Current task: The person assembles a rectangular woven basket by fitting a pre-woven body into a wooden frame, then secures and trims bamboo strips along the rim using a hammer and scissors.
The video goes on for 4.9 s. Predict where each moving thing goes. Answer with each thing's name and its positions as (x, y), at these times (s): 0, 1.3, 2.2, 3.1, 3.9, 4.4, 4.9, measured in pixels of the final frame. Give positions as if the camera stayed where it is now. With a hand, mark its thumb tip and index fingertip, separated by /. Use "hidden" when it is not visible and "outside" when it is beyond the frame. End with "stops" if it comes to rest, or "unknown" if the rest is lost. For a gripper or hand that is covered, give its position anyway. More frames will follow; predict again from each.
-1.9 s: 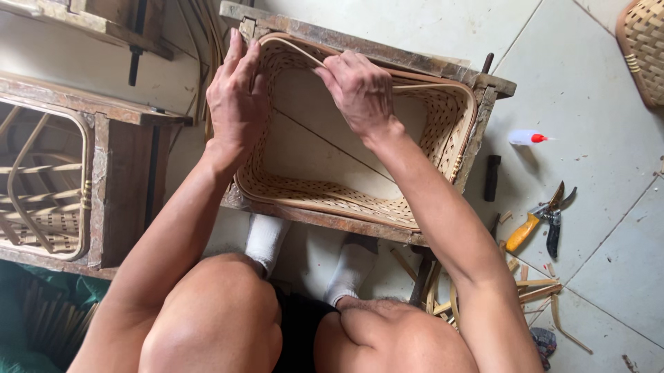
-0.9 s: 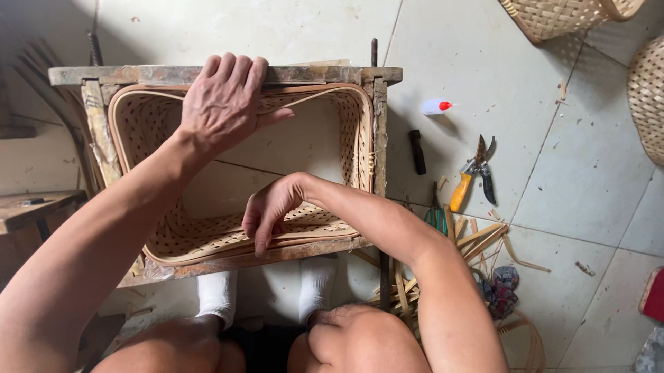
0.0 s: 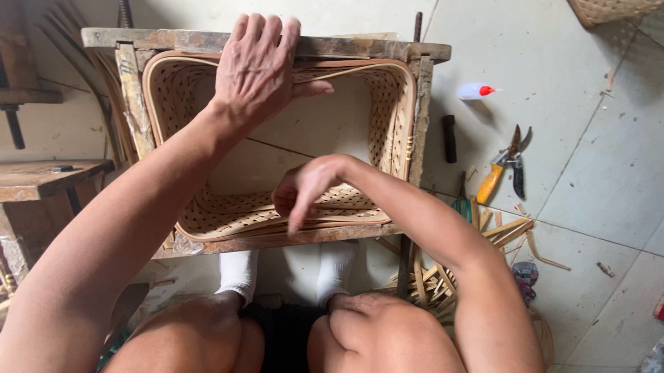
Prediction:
dark metal hammer: (405, 262) (405, 262) (405, 262) (405, 262) (425, 254) (435, 233) (425, 254)
rectangular woven basket body: (282, 145) (282, 143) (279, 140) (269, 147) (258, 150) (263, 150) (264, 149)
left hand: (328, 81)/(283, 11) (323, 85)/(282, 18) (318, 72)/(289, 9) (335, 222)/(335, 211) (359, 221)/(359, 212) stops
right hand: (295, 228)/(295, 217) (294, 236)/(288, 198) (428, 179)/(432, 161) (421, 262)/(439, 257) (414, 262)/(416, 257) (418, 238)/(418, 226) (410, 263)/(409, 258)

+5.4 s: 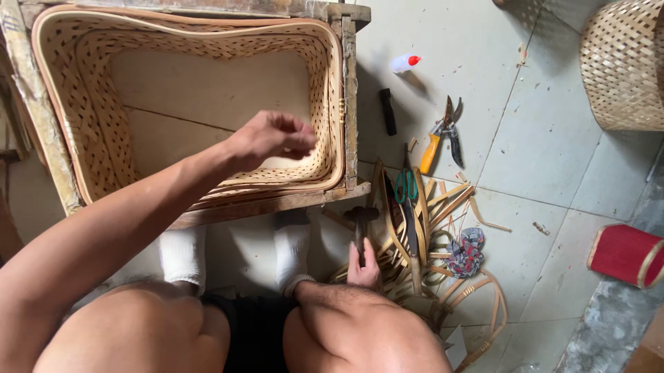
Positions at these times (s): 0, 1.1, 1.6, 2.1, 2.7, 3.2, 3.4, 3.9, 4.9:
dark metal hammer: (361, 225) (346, 211) stops
long curved bamboo strip: hidden outside outside (22, 15) (81, 26) (120, 94) (123, 101) (175, 55) (192, 49)
left hand: (311, 140)/(313, 139) (57, 104)/(23, 85) (15, 105)/(24, 105) (62, 105)/outside (88, 106)/(23, 75) (81, 119)/(52, 75) (87, 120)/(55, 75) (51, 51)/(45, 44) (83, 110)/outside
right hand: (353, 246)/(365, 237) (417, 157)/(418, 140) (249, 86)/(227, 35) outside (131, 36)/(96, 6) (122, 88)/(98, 81) (126, 89)/(102, 84) (154, 43)/(132, 9) outside

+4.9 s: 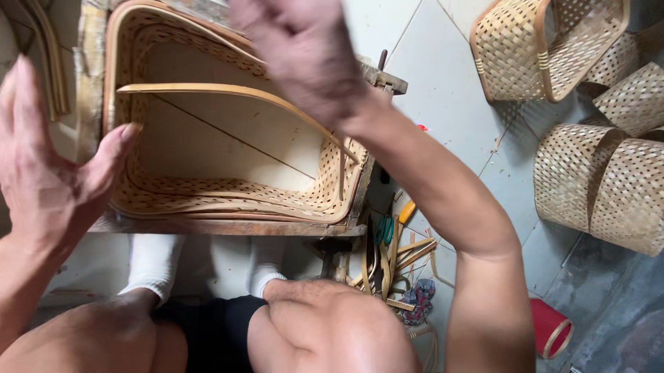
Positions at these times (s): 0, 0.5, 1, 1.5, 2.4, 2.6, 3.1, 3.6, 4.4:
long curved bamboo strip: hidden (111, 89) (154, 129) (200, 116) (248, 124) stops
short bent bamboo strip: hidden hidden hidden hidden (329, 144) (346, 170) (341, 176) (342, 171) (343, 158)
left hand: (132, 125)/(42, 58) (114, 143)/(64, 101) (114, 146)/(113, 115) (85, 102)/(61, 71) (280, 182)/(283, 128) (265, 233)/(278, 184) (247, 228)/(270, 202) (283, 197)/(307, 163) (325, 86)/(303, 40)
right hand: (221, 2)/(220, 25) (145, 106)/(107, 67) (153, 138)/(129, 121) (183, 132)/(164, 103) (367, 42)/(367, 5) (382, 88)/(393, 66) (369, 101)/(382, 83) (359, 102)/(368, 82) (341, 96)/(343, 80)

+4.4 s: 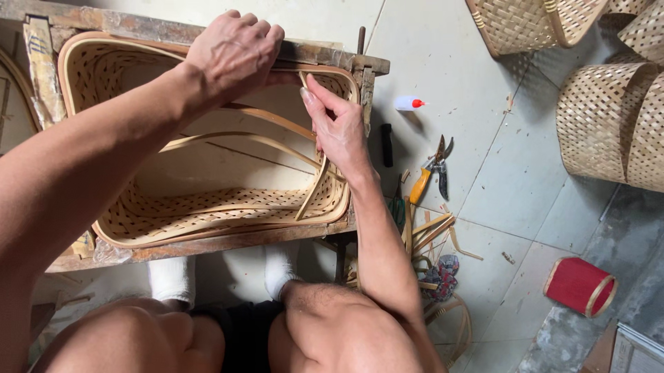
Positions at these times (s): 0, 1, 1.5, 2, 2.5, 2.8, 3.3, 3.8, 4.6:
dark metal hammer: (341, 252) (341, 252) (341, 252) (341, 252) (355, 246) (417, 232) (346, 65) (389, 91) (420, 125)
short bent bamboo strip: (323, 161) (318, 130) (317, 144) stops
left hand: (291, 86)/(258, 42) (276, 146)/(269, 79) (272, 87)/(254, 20) (270, 78)/(251, 17) (276, 69)/(256, 8) (275, 71)/outside (277, 71)/(253, 20) (264, 79)/(214, 38) (263, 71)/(213, 27)
right hand: (305, 97)/(306, 77) (299, 103)/(312, 86) (315, 84)/(314, 51) (426, 236)/(426, 230) (339, 260)/(348, 256) (400, 257)/(392, 250) (348, 107)/(346, 89) (385, 129)/(380, 116) (429, 153)/(445, 146)

